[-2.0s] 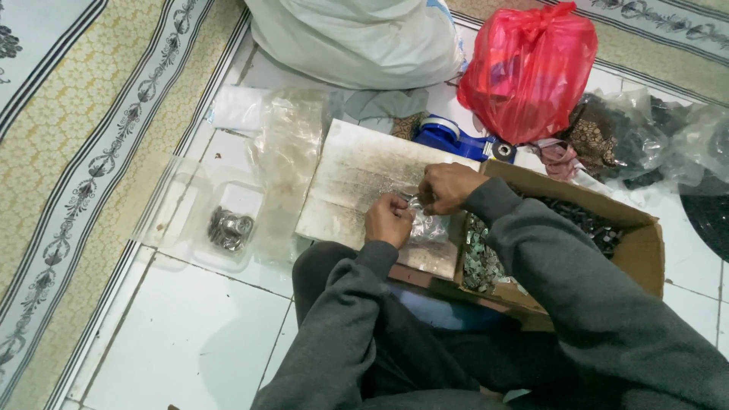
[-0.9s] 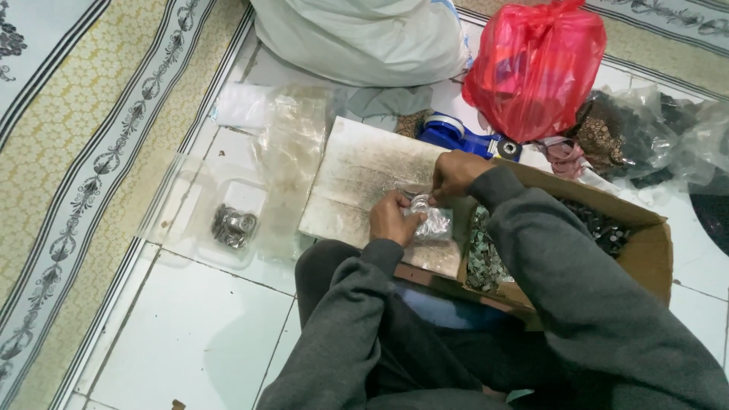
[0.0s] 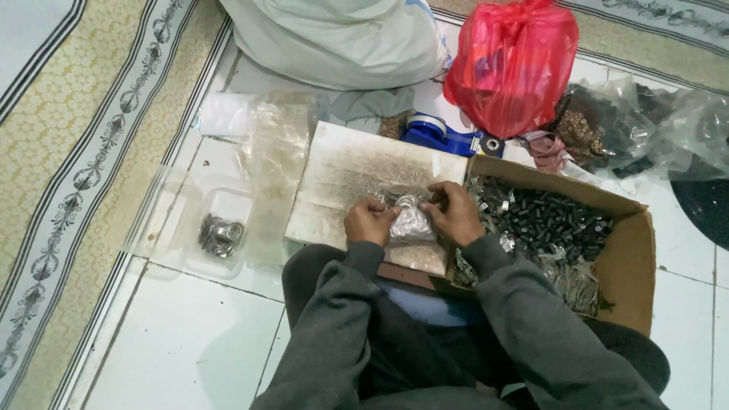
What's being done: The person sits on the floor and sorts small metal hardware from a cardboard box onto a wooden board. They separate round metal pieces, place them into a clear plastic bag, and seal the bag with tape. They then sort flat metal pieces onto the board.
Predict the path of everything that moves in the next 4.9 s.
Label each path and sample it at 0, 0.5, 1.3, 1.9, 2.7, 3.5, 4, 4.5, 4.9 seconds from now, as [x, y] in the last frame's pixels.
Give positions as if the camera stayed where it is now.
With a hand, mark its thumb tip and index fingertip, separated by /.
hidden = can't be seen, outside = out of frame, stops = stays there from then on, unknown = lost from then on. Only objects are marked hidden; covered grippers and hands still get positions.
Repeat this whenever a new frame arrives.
clear plastic bag of metal rings: [409, 218] [407, 210] [413, 207] [418, 195] [310, 193] [251, 209] [245, 204] stops
left hand: [395, 210]/[382, 210] [398, 197]/[372, 194] [403, 189]/[406, 199] [426, 207]/[416, 196] [275, 213]/[261, 210] [207, 201]/[197, 191] [230, 230]/[208, 217] [228, 237]/[217, 209] [236, 231]/[218, 207]
right hand: [424, 208]/[429, 190] [412, 228]/[406, 198] [420, 182]/[426, 188] [424, 185]/[427, 178] [288, 185]/[293, 168] [244, 201]/[251, 188] [232, 210]/[219, 208] [238, 217]/[228, 211] [249, 223]/[237, 217]

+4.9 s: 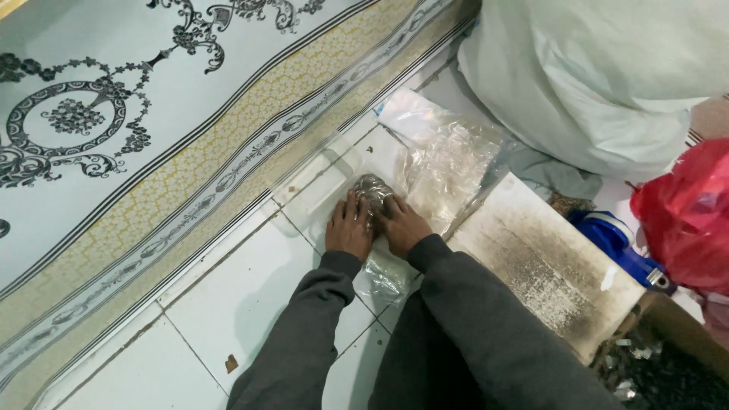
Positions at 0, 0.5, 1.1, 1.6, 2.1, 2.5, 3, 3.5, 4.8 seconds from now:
left hand: [368, 229]/[364, 198] [412, 239]/[401, 218] outside/[624, 409] outside outside outside outside outside outside
right hand: [385, 229]/[375, 217] [534, 337]/[536, 322] outside outside outside outside outside outside outside

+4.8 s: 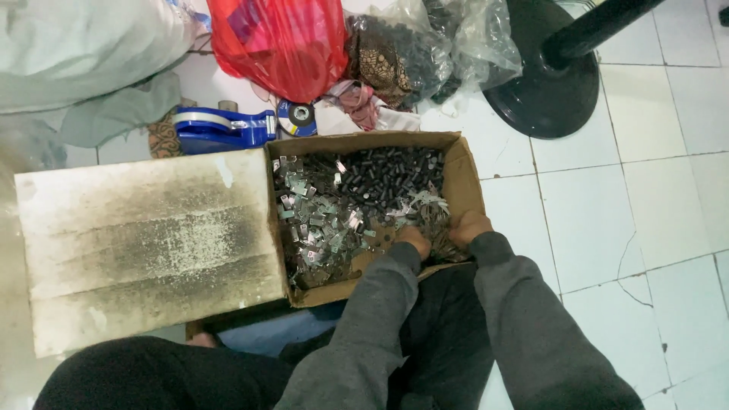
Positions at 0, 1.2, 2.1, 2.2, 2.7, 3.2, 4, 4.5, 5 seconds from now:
handful of flat metal pieces: [433, 220] [450, 244] [213, 235] [190, 235] [178, 256] [181, 257] [156, 259] stops
handful of flat metal pieces: hidden hidden hidden hidden hidden hidden [424, 218] [427, 226] [436, 236]
left hand: [427, 241]/[422, 246] [449, 224]/[444, 223] [210, 220]/[208, 204] [183, 213]/[183, 197] [179, 298]/[155, 212] [180, 269]/[156, 201] [433, 250]/[407, 230] [429, 250]/[427, 257] [425, 237]/[427, 239]
right hand: [450, 235]/[453, 231] [466, 242]/[462, 230] [222, 239]/[225, 215] [205, 237]/[208, 213] [216, 278]/[177, 207] [204, 242]/[188, 223] [433, 242]/[425, 206] [433, 241]/[429, 236] [444, 249]/[435, 220]

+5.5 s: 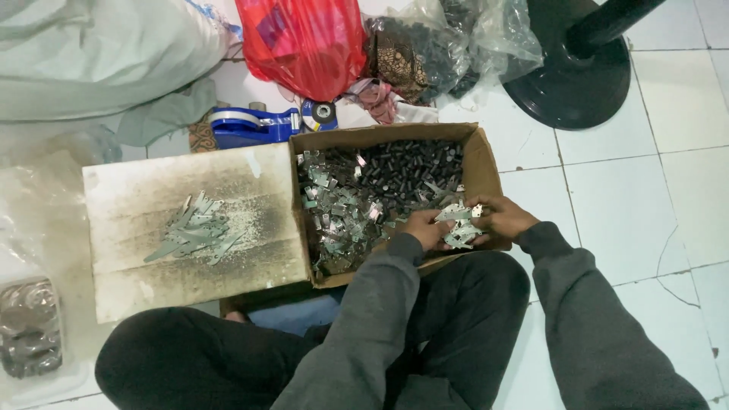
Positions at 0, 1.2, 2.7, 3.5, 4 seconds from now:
handful of flat metal pieces: [459, 225] [220, 208] [213, 215] stops
handful of flat metal pieces: hidden hidden [429, 223] [444, 218] [452, 228]
left hand: [454, 222]/[442, 213] [206, 233]/[187, 202] [375, 237]/[365, 214] [437, 223]/[444, 222] [453, 217]/[454, 215]
right hand: [470, 222]/[466, 206] [242, 221]/[225, 192] [412, 187]/[415, 177] [440, 224]/[453, 215] [458, 226]/[469, 226]

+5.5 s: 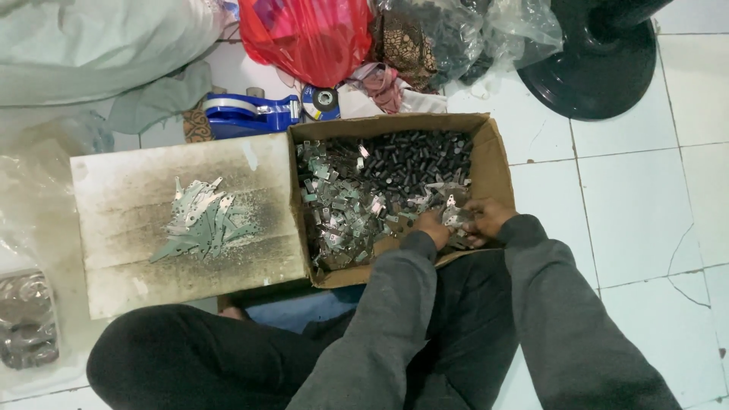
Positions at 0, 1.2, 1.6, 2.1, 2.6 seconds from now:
handful of flat metal pieces: [457, 220] [230, 188] [199, 217] [180, 225] [174, 224]
left hand: [454, 226]/[442, 211] [227, 197]/[220, 177] [190, 262]/[163, 197] [208, 267]/[151, 173] [197, 235]/[161, 176]
right hand: [458, 228]/[459, 212] [260, 197]/[256, 186] [253, 224]/[245, 191] [197, 272]/[169, 187] [182, 246]/[161, 194]

